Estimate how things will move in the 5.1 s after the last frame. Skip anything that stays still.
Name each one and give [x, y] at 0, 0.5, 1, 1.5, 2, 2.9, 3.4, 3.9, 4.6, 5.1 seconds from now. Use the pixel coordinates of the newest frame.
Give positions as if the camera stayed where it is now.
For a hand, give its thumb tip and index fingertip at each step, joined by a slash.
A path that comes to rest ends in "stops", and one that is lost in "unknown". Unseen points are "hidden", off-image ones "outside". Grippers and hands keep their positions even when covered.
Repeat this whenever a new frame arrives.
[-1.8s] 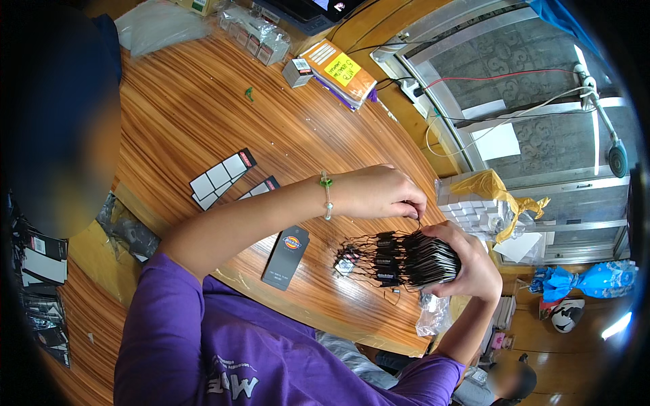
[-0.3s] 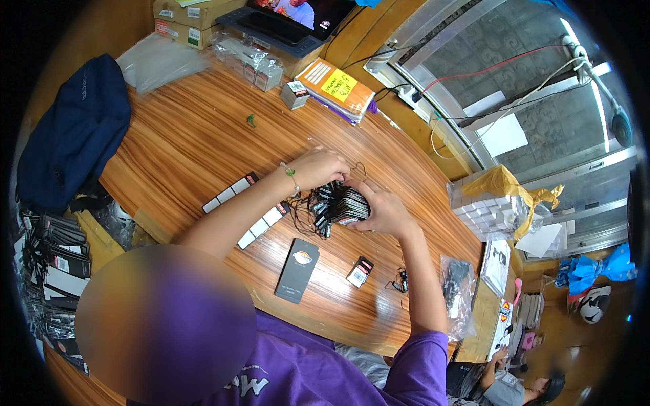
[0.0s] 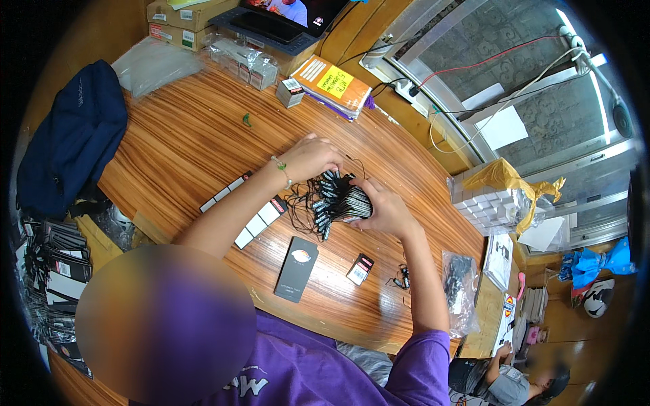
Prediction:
left hand: [336, 171]/[336, 169] [339, 171]/[340, 168] [340, 166]/[342, 163] [339, 162]/[342, 159] [338, 159]/[339, 156] [344, 150]/[348, 146] [347, 148]/[351, 144] [333, 149]/[336, 146] [333, 140]/[338, 135] [339, 148]/[339, 140]
right hand: [355, 224]/[354, 184] [352, 222]/[348, 169] [352, 222]/[349, 171] [353, 222]/[352, 175] [353, 221]/[352, 172] [352, 222]/[358, 162] [351, 218]/[359, 160] [352, 217]/[364, 156] [351, 218]/[360, 160] [351, 217]/[359, 162]

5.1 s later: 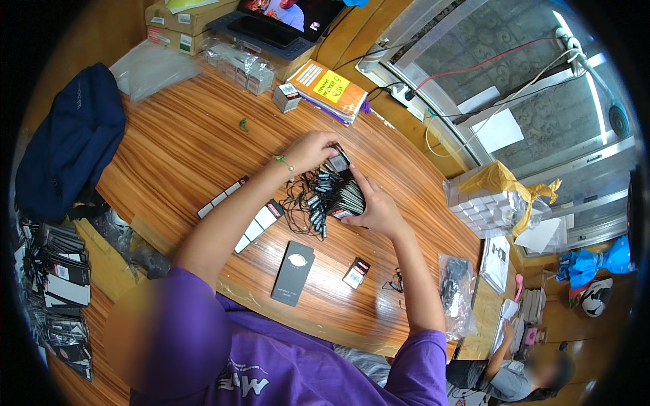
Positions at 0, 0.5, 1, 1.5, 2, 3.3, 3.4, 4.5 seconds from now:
single black hang tag with barcode and string: [339, 161] [343, 148] [357, 173] [354, 171] [355, 173] [357, 174] [357, 175] [345, 158]
left hand: [335, 153]/[335, 145] [322, 128]/[322, 138] [340, 160]/[338, 171] [323, 155]/[318, 155] [333, 181]/[344, 161] [330, 178]/[341, 169] [332, 176]/[341, 168] [330, 155]/[340, 146]

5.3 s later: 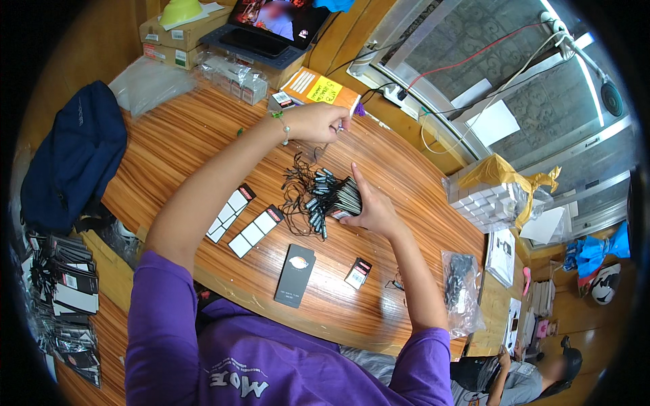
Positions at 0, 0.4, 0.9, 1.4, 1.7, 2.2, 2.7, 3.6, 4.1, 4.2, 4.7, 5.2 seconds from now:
stack of black hang tags with strings: [345, 198] [344, 199] [341, 200] [341, 203] [341, 200] [347, 192] [352, 195] [358, 195] [357, 197] [357, 198] [350, 196] [344, 192]
single black hang tag with barcode and string: [338, 127] [314, 122] [356, 164] [351, 185] hidden hidden hidden hidden hidden hidden hidden hidden
left hand: [335, 134]/[340, 128] [320, 121]/[320, 116] [346, 151]/[341, 145] [340, 184]/[338, 180] [338, 181]/[341, 179] [364, 201]/[363, 170] [350, 221]/[352, 163] [346, 210]/[352, 168] [345, 213]/[352, 174] [344, 213]/[352, 176] [344, 213]/[353, 178] [336, 212]/[352, 167]
right hand: [345, 223]/[356, 163] [344, 221]/[357, 167] [342, 221]/[350, 182] [344, 221]/[347, 183] [341, 221]/[346, 178] [347, 211]/[360, 173] [352, 219]/[366, 187] [363, 214]/[386, 184] [367, 218]/[392, 185] [370, 216]/[393, 181] [358, 219]/[367, 185] [345, 213]/[358, 176]

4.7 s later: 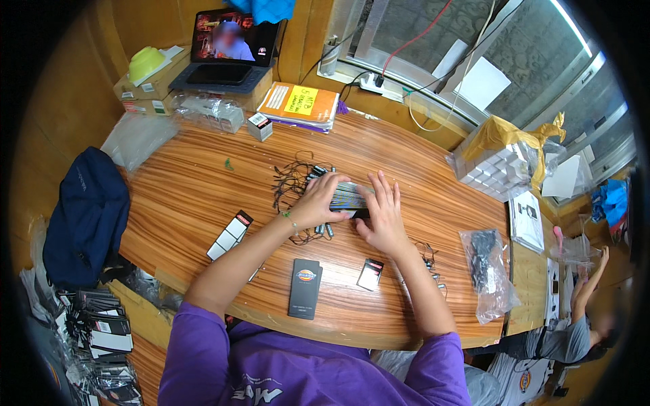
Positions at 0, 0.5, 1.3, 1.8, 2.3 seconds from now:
stack of black hang tags with strings: [347, 199] [342, 195] [336, 189] [335, 187] [356, 173]
left hand: [346, 217]/[347, 180] [338, 217]/[344, 169] [325, 194]/[310, 138] [289, 184]/[267, 139] [315, 193]/[298, 143]
right hand: [361, 219]/[361, 183] [348, 216]/[352, 176] [338, 210]/[341, 171] [340, 204]/[336, 168] [344, 187]/[327, 158]

